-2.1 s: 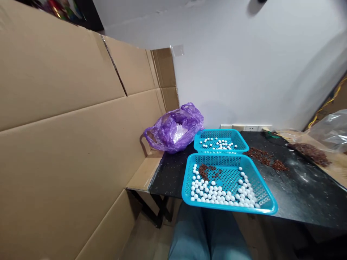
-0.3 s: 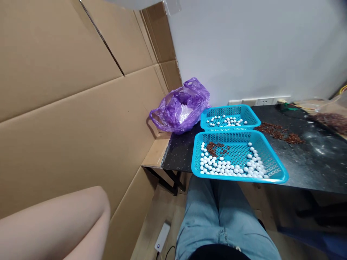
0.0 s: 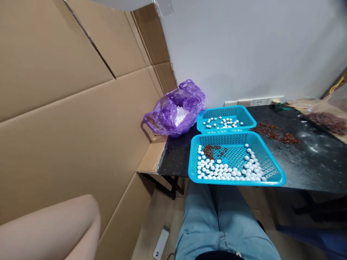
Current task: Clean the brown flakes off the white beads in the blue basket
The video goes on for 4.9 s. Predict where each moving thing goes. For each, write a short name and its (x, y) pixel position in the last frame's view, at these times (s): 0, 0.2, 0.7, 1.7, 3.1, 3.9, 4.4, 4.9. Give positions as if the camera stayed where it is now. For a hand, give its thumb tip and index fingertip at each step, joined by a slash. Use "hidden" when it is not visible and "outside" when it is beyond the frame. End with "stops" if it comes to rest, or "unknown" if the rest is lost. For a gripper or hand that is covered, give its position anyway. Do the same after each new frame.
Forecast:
white bead: hidden hidden hidden (214, 155) (212, 131) stops

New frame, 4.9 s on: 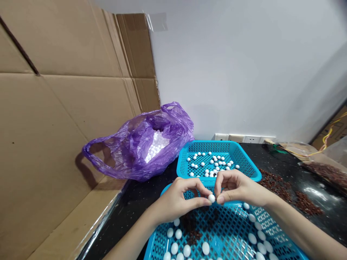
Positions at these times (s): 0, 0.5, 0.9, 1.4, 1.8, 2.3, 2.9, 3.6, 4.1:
white bead: (211, 199) (211, 201) (211, 202) (209, 191) (208, 188) (210, 176) hidden hidden hidden
left hand: (210, 204)/(210, 201) (211, 205)/(210, 203) (211, 205)/(210, 203) (208, 195)/(209, 193) (208, 192)/(207, 190) (207, 191)/(206, 180) (202, 228)/(202, 228) (201, 239)/(207, 234) (199, 228)/(201, 231)
right hand: (219, 205)/(220, 195) (217, 205)/(218, 197) (216, 204)/(218, 197) (213, 194)/(215, 191) (215, 188)/(214, 184) (215, 178)/(215, 177) (222, 237)/(217, 232) (229, 223)/(222, 222) (243, 256)/(250, 254)

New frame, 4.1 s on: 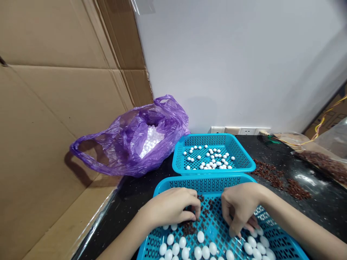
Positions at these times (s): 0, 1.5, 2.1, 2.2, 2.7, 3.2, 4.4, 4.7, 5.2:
white bead: hidden (208, 180) (206, 182) (205, 183) (204, 184) (203, 184) (206, 188) (207, 192) (206, 194)
left hand: (195, 220)/(196, 222) (198, 189)/(199, 191) (198, 191)/(199, 192) (198, 191)/(200, 192) (196, 190)/(198, 192) (196, 190)/(197, 192) (204, 196)/(196, 190) (205, 200)/(194, 189) (206, 199)/(193, 190)
right hand: (236, 242)/(243, 240) (211, 185)/(207, 179) (209, 186)/(204, 183) (209, 187)/(204, 183) (208, 188)/(202, 185) (207, 188)/(201, 185) (211, 193)/(206, 186) (211, 198)/(205, 191) (210, 200)/(204, 193)

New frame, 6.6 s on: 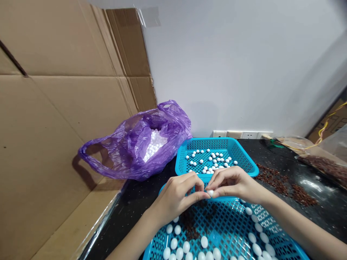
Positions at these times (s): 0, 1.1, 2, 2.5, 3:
left hand: (207, 195)/(200, 195) (206, 194)/(202, 191) (201, 184)/(198, 180) (200, 207)/(202, 210) (203, 230)/(212, 228)
right hand: (214, 199)/(211, 194) (213, 192)/(210, 187) (216, 166)/(209, 158) (216, 208)/(209, 208) (228, 244)/(214, 227)

